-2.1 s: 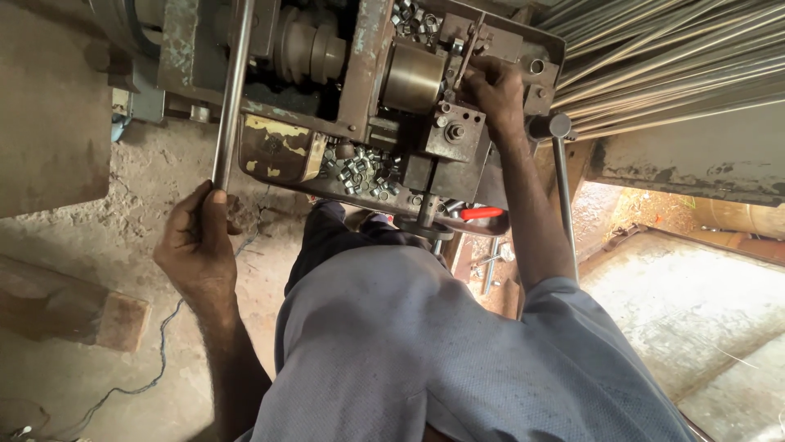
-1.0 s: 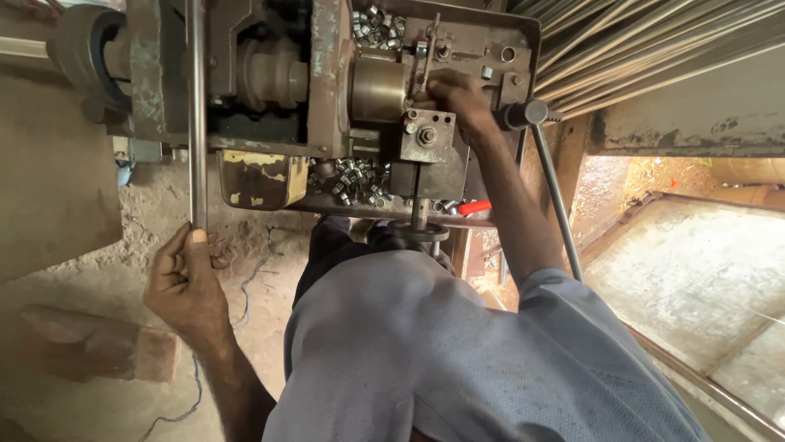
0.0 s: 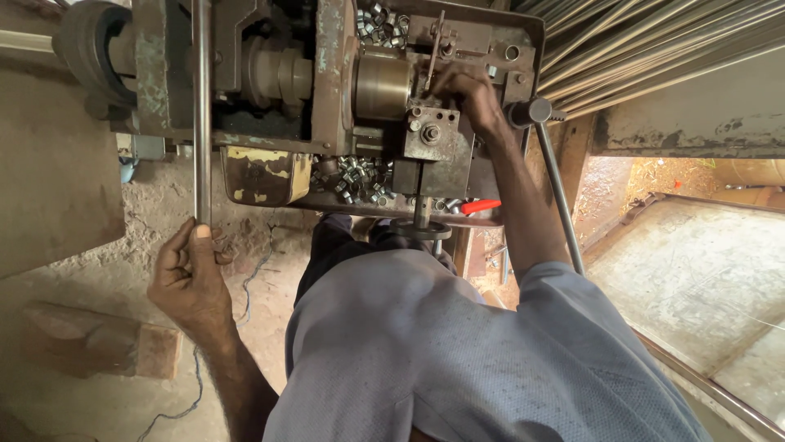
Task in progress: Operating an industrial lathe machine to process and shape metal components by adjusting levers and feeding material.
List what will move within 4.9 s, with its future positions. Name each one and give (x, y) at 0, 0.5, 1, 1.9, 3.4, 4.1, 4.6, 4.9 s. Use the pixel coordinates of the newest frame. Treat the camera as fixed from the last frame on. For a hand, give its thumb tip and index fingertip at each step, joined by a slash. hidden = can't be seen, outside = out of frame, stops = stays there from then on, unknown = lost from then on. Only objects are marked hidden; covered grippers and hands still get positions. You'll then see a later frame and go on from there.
long steel lever with ball end: (202, 110) (197, 107) (200, 102) (200, 104) (201, 129) (176, 108) (204, 107) (195, 111)
left hand: (200, 230)/(193, 220) (197, 229)/(189, 219) (199, 230)/(194, 222) (200, 228)/(194, 222) (237, 230)/(227, 218) (213, 239)/(213, 211) (232, 242)/(230, 217) (242, 256)/(240, 217)
right hand: (450, 89)/(439, 96) (543, 2)/outside (470, 90)/(495, 80) (574, 120)/(570, 116) (371, 164)/(363, 129) (356, 115)/(362, 125) (378, 144)/(381, 135) (355, 239)/(352, 223)

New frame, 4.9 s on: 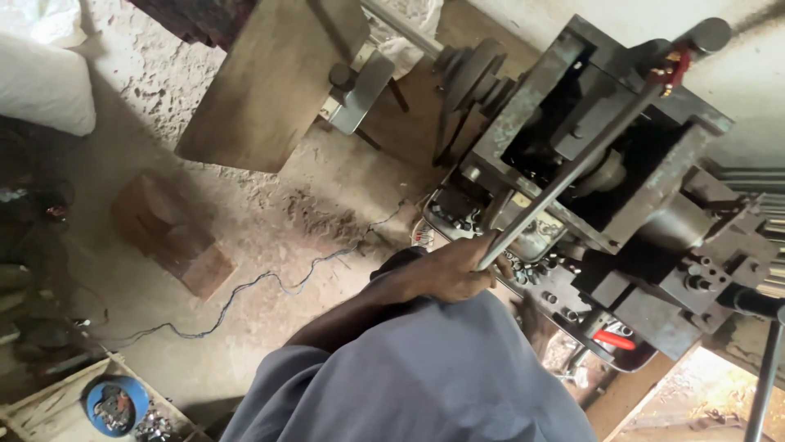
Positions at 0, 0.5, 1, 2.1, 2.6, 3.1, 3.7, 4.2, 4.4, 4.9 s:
long steel lever with ball end: (574, 166) (581, 177) (556, 174) (556, 174) (556, 174) (556, 174) (556, 174) (549, 171) (547, 179) (522, 165)
round metal handwheel: (580, 337) (580, 337) (580, 337) (565, 336) (548, 325) (569, 334) (560, 335) (558, 337) (553, 335) (562, 341)
left hand: (491, 282)/(515, 253) (496, 293)/(544, 261) (403, 141)/(435, 128) (408, 191)/(397, 166) (428, 243)/(394, 192) (301, 189)/(382, 197) (537, 303)/(526, 239) (491, 273)/(477, 206) (498, 270)/(485, 213) (483, 225)/(476, 203)
right hand: (519, 310)/(527, 295) (514, 363)/(538, 356) (545, 345)/(547, 356) (541, 328)/(538, 322) (521, 327)/(519, 325) (532, 324)/(533, 320) (529, 313)/(533, 313) (520, 316)/(529, 311) (514, 316)/(524, 311) (523, 314)/(525, 311)

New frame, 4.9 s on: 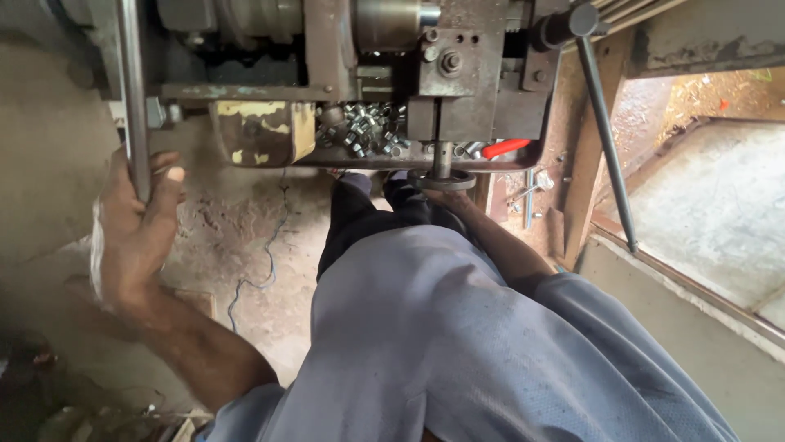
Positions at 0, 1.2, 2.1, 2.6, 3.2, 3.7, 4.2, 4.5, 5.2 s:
long steel lever with ball end: (133, 80) (104, 94) (103, 78) (118, 75) (120, 70) (123, 67) (127, 71) (120, 66) (119, 86)
left hand: (177, 171)/(160, 151) (152, 189)/(108, 135) (158, 191)/(108, 136) (178, 189)/(151, 155) (185, 186)/(146, 142) (188, 184)/(152, 144) (188, 183)/(150, 137) (186, 191)/(152, 154) (177, 193)/(140, 147)
right hand: (410, 178)/(416, 172) (447, 217)/(448, 211) (446, 199)/(438, 187) (421, 192)/(411, 174) (409, 179)/(399, 171) (405, 180)/(412, 174) (418, 184)/(417, 175) (413, 177)/(412, 176) (421, 175)/(420, 170)

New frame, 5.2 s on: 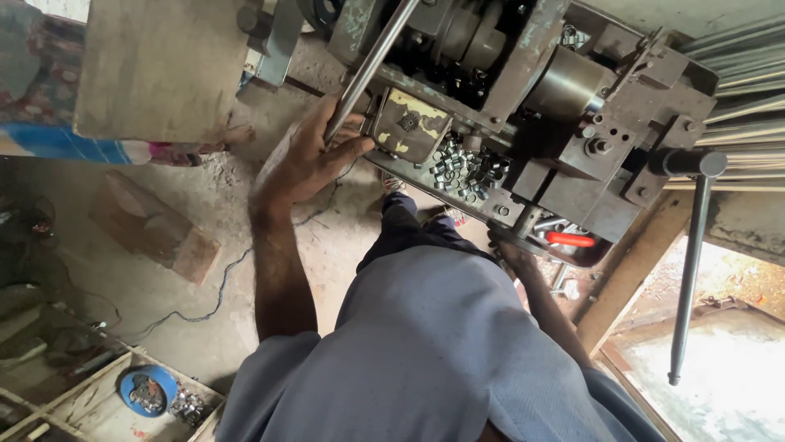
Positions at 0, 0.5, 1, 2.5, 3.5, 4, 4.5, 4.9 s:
long steel lever with ball end: (383, 47) (381, 50) (379, 52) (374, 64) (306, 25) (287, 32) (319, 19) (318, 28)
round metal handwheel: (518, 238) (518, 237) (515, 237) (507, 244) (500, 246) (507, 245) stops
left hand: (369, 142)/(355, 95) (373, 143)/(356, 92) (370, 142)/(354, 92) (307, 142)/(311, 139) (131, 124)/(113, 107) (119, 125)/(113, 99) (205, 107)/(150, 89) (195, 126)/(155, 92)
right hand: (490, 232)/(488, 227) (483, 227)/(483, 233) (481, 230)/(481, 234) (480, 233)/(480, 237) (467, 230)/(472, 238) (494, 264)/(483, 269) (483, 260)/(470, 268) (519, 271)/(513, 271)

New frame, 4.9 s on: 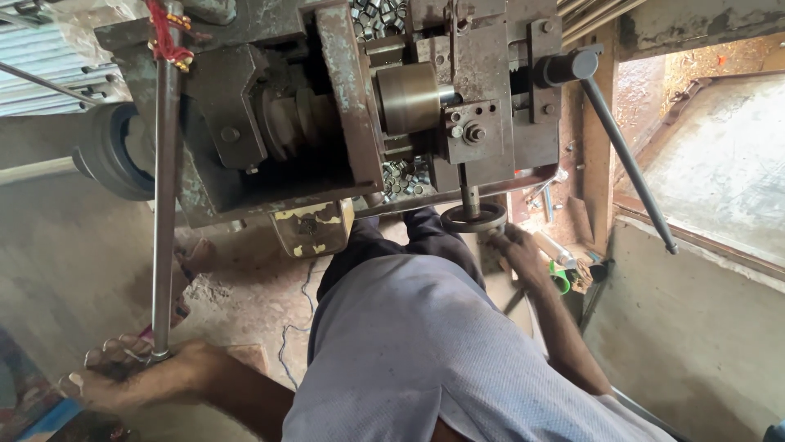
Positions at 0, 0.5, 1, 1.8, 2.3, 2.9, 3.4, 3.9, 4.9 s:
left hand: (132, 370)/(81, 370) (81, 389)/(84, 358) (73, 399)/(91, 367) (78, 394)/(87, 366) (89, 394)/(105, 359) (118, 395)/(94, 364) (86, 392)/(72, 358) (82, 391)/(77, 359) (123, 384)/(87, 354)
right hand: (493, 236)/(490, 234) (459, 238)/(455, 242) (512, 216)/(486, 238) (526, 208)/(498, 239) (457, 223)/(455, 235) (452, 234)/(447, 217) (475, 238)/(465, 236) (502, 213)/(479, 221) (454, 218)/(456, 230)

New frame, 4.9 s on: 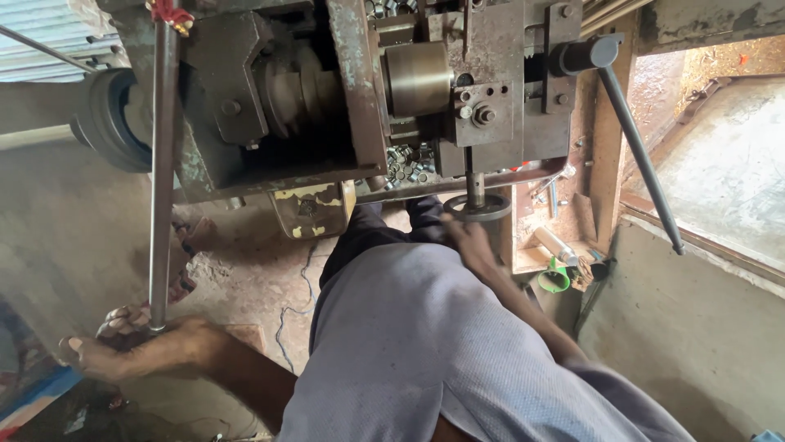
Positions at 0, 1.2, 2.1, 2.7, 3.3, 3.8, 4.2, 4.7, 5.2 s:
left hand: (114, 360)/(78, 329) (115, 351)/(74, 337) (82, 356)/(82, 323) (117, 362)/(79, 328) (82, 358)/(75, 325) (81, 358)/(76, 323) (111, 363)/(79, 327) (91, 353)/(77, 325) (92, 355)/(76, 326)
right hand: (454, 210)/(455, 222) (477, 218)/(469, 207) (531, 195)/(506, 224) (502, 212)/(493, 213) (452, 222)/(447, 218) (452, 227)/(448, 225) (534, 198)/(505, 222) (477, 212)/(468, 225) (465, 234)/(456, 229)

